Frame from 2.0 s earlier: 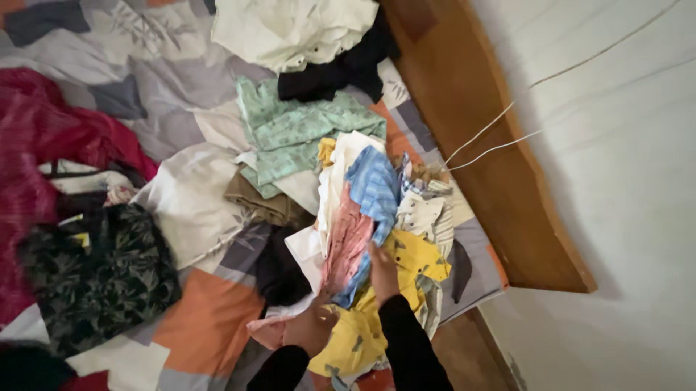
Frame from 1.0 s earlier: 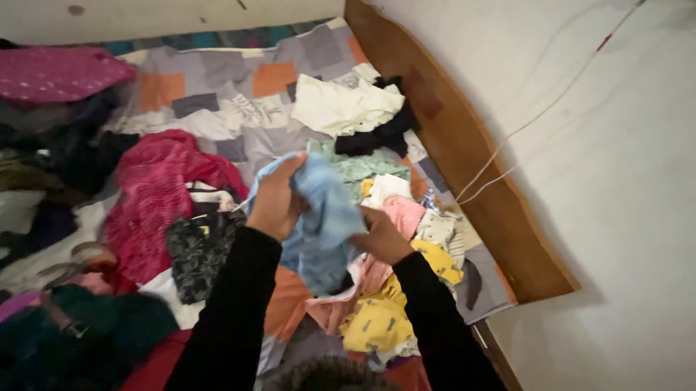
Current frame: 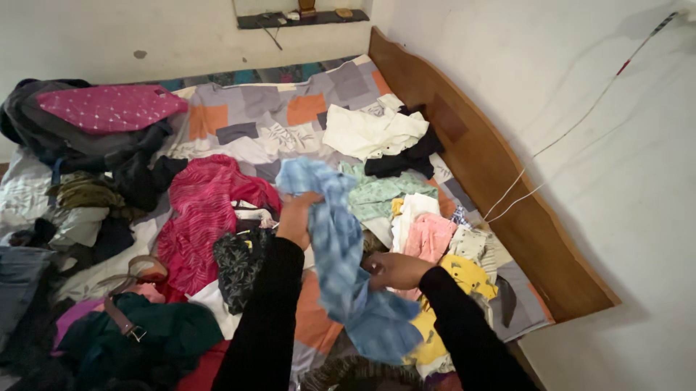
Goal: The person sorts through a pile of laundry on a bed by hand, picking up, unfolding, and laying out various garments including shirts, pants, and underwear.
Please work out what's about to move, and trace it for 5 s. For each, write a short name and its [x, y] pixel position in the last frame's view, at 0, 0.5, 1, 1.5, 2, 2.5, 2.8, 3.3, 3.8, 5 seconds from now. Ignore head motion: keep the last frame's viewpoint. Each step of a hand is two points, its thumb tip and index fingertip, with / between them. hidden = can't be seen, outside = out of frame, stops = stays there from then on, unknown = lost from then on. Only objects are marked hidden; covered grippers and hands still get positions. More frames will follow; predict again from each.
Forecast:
light blue checked shirt: [341, 255] [322, 243] [354, 267] [352, 268] [355, 265] [342, 266] [343, 257] [337, 264] [347, 259] [349, 254]
left hand: [318, 202]/[325, 199] [366, 265]/[367, 256] [336, 218]/[339, 201] [344, 210]/[350, 197] [349, 229]/[339, 201] [321, 199]/[316, 199] [323, 258]/[304, 255] [335, 243]/[333, 240] [340, 224]/[333, 237] [338, 222]/[344, 218]
right hand: [370, 291]/[365, 276] [382, 229]/[377, 230] [360, 219]/[348, 222] [355, 218]/[350, 214] [359, 207]/[368, 188] [359, 233]/[359, 219] [360, 213]/[351, 208] [358, 224]/[345, 223] [366, 246]/[350, 228] [367, 214]/[355, 213]

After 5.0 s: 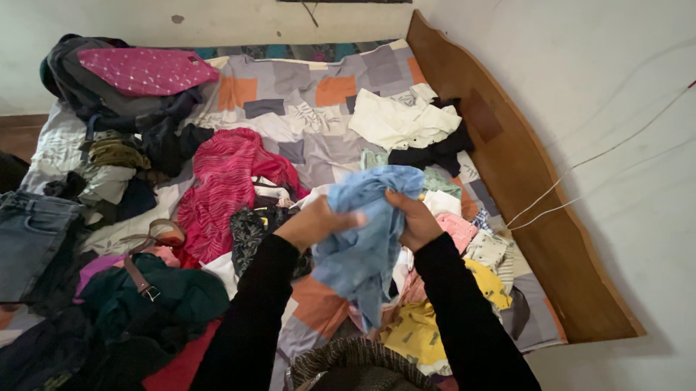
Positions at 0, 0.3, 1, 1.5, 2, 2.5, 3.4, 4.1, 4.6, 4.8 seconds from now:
light blue checked shirt: [363, 237] [358, 238] [361, 240] [355, 245] [364, 242] [366, 237] [334, 248] [316, 213] [322, 229] [351, 247]
left hand: [357, 204]/[363, 201] [354, 194]/[359, 191] [345, 197]/[350, 202] [338, 191]/[350, 193] [362, 213]/[360, 206] [371, 222]/[369, 205] [328, 195]/[331, 187] [282, 153]/[279, 137] [250, 195]/[234, 166] [354, 230]/[343, 182]
right hand: [386, 200]/[374, 197] [376, 211]/[366, 195] [369, 217]/[362, 206] [372, 221]/[357, 203] [381, 192]/[370, 194] [380, 197]/[376, 194] [367, 192]/[362, 188] [349, 240]/[349, 232] [404, 176]/[396, 163] [375, 184]/[369, 177]

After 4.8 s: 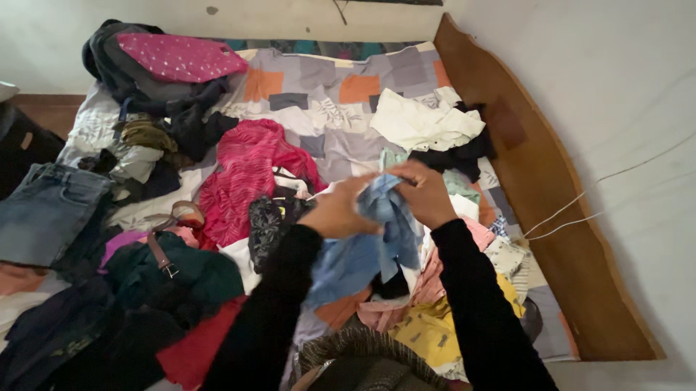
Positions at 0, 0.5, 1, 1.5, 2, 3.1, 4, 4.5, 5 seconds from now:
left hand: [372, 224]/[363, 176] [377, 177]/[374, 181] [377, 173]/[386, 173] [366, 173]/[379, 187] [375, 192]/[380, 195] [362, 186]/[371, 189] [377, 201]/[367, 198] [380, 217]/[383, 202] [374, 196]/[378, 193]
right hand: [396, 180]/[391, 173] [425, 174]/[436, 179] [407, 214]/[396, 207] [418, 207]/[405, 198] [413, 208]/[400, 196] [398, 206]/[384, 205] [400, 189]/[384, 186] [418, 172]/[398, 170] [401, 189]/[387, 185]

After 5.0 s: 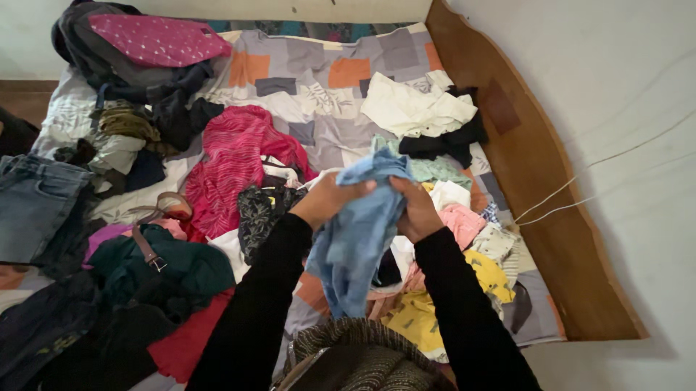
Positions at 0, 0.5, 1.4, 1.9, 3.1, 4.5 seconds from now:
light blue checked shirt: [359, 228] [359, 237] [353, 234] [343, 234] [394, 228] [409, 225]
left hand: [367, 187]/[371, 184] [363, 182]/[366, 178] [351, 184]/[349, 174] [337, 178]/[339, 178] [362, 211]/[361, 197] [358, 170]/[352, 153]
right hand: [394, 179]/[380, 176] [369, 210]/[361, 193] [362, 211]/[360, 188] [370, 186]/[370, 185] [423, 144]/[412, 135] [457, 186]/[456, 190]

